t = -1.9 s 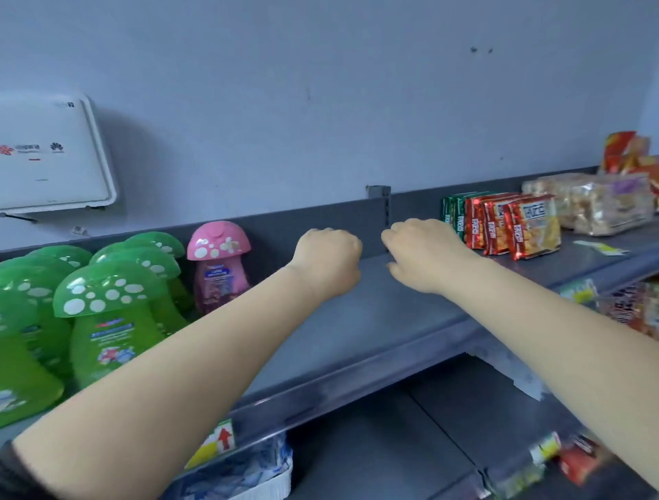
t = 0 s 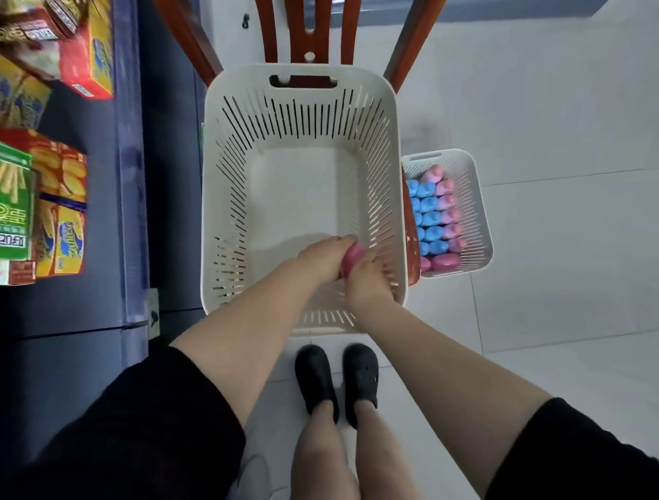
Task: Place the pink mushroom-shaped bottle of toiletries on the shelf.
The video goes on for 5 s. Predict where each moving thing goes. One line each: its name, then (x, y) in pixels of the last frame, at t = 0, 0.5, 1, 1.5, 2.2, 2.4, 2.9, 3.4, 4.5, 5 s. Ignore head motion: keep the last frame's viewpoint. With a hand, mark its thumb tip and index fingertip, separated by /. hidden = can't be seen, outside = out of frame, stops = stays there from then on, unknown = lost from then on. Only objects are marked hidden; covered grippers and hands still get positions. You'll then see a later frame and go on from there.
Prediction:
pink mushroom-shaped bottle: (353, 258) (325, 224) hidden hidden hidden hidden hidden hidden hidden hidden
left hand: (353, 268)/(354, 245) (306, 246)/(305, 205) unknown
right hand: (355, 273)/(369, 253) (317, 252)/(344, 214) unknown

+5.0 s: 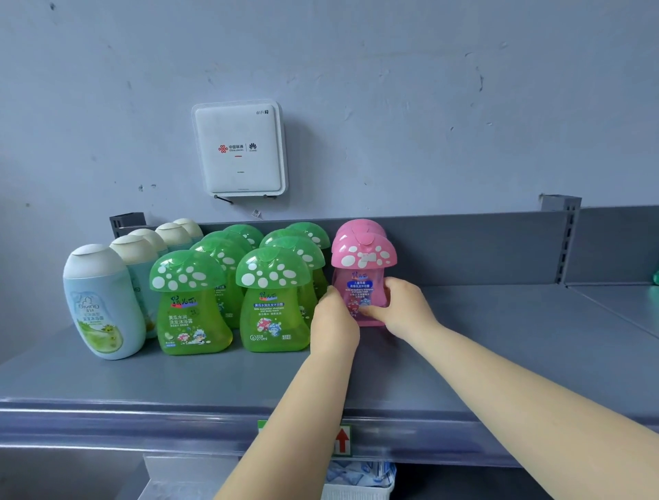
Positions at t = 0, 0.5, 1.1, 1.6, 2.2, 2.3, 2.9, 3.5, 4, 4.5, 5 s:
left hand: (338, 310)/(339, 301) (340, 302)/(338, 290) (451, 302)/(445, 307) outside outside outside outside unknown
right hand: (358, 305)/(370, 291) (357, 305)/(373, 287) (494, 292)/(501, 279) outside unknown

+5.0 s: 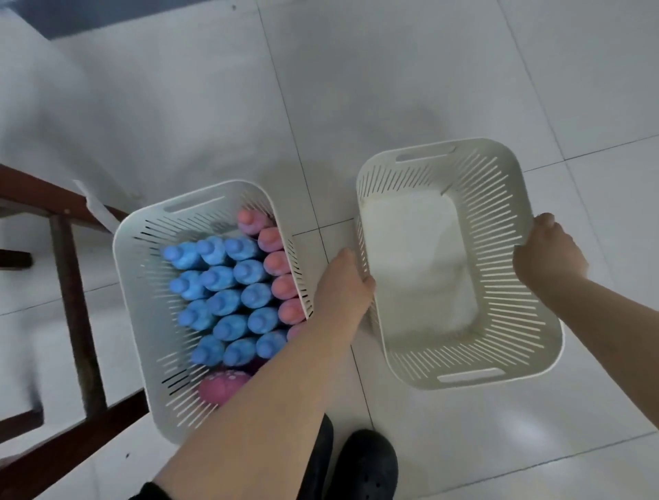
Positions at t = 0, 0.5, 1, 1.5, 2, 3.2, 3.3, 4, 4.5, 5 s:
pink mushroom-shaped bottle: (223, 388) (223, 388) (223, 388) (220, 389) (191, 415) hidden hidden hidden hidden outside
pink mushroom-shaped bottle: (273, 374) (273, 374) (273, 374) (273, 376) (247, 423) hidden hidden hidden hidden outside
empty white plastic basket: (453, 265) (452, 249) stops
white basket of blue and pink bottles: (214, 304) (214, 304) (214, 304) (214, 312) (216, 338) hidden hidden hidden hidden hidden
slim pink bottle: (252, 220) (252, 220) (252, 220) (251, 225) (272, 247) hidden hidden hidden hidden outside
slim pink bottle: (271, 239) (271, 239) (268, 240) (266, 241) (284, 275) hidden hidden hidden hidden outside
left hand: (366, 275)/(354, 263) (98, 356)/(81, 329) (143, 427)/(115, 422) (248, 416)/(242, 415) (206, 459)/(199, 460) unknown
right hand: (535, 247)/(542, 232) (308, 233)/(313, 200) (183, 242)/(178, 219) (197, 224)/(170, 189) (187, 215)/(216, 211) unknown

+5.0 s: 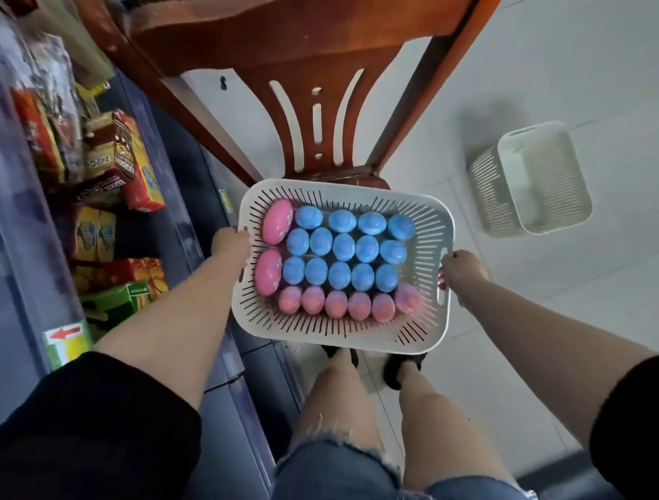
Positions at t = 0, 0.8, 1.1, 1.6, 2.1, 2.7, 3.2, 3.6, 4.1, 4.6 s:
pink mushroom-shaped bottle: (277, 221) (260, 224) (260, 224) (261, 222) (264, 221) (261, 239) outside hidden hidden hidden
white basket of blue and pink bottles: (343, 266) (335, 251) (334, 262) stops
slim pink bottle: (408, 298) (399, 275) stops
slim pink bottle: (383, 307) (378, 287) stops
left hand: (241, 235)/(248, 239) (240, 237)/(230, 220) (264, 255)/(257, 237) (266, 241)/(252, 233) (262, 241)/(249, 231) (280, 248)/(250, 239) outside unknown
right hand: (448, 261)/(440, 268) (406, 208)/(415, 186) (312, 226)/(309, 212) (274, 216)/(270, 211) (270, 222)/(271, 207) (263, 227)/(260, 188) unknown

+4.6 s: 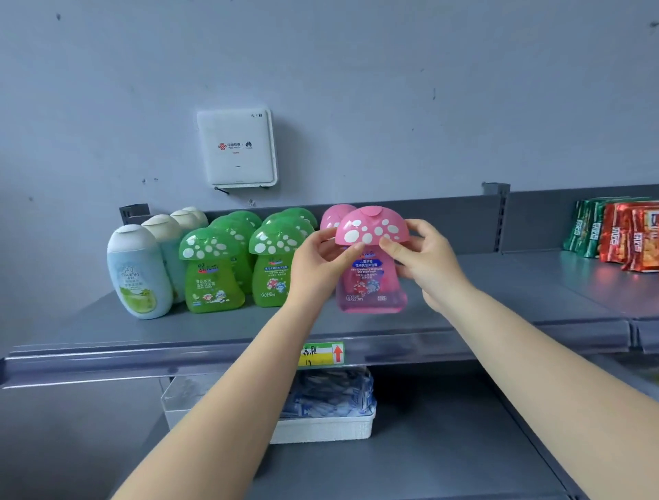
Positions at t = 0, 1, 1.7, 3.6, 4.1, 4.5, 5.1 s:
pink mushroom-shaped bottle: (371, 259) (344, 254) (345, 243) stops
left hand: (360, 242)/(342, 230) (336, 244)/(328, 237) (389, 260)/(387, 263) outside outside outside outside
right hand: (377, 239)/(391, 225) (346, 241)/(357, 229) (408, 254)/(412, 245) outside outside outside outside

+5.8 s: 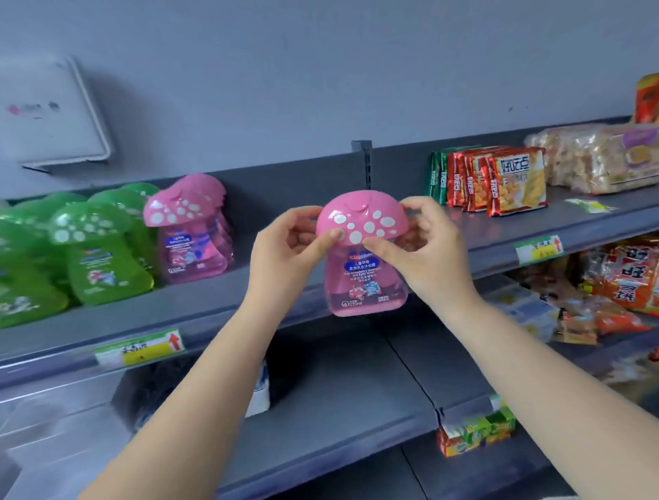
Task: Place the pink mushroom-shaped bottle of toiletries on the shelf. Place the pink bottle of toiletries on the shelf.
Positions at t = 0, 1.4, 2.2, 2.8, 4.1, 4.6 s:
pink mushroom-shaped bottle: (364, 253) (165, 248) hidden hidden hidden hidden
left hand: (339, 232)/(330, 212) (137, 223)/(129, 209) (473, 357)/(466, 349) outside outside outside
right hand: (360, 239)/(393, 205) (172, 231)/(190, 207) (504, 366)/(527, 362) outside outside outside

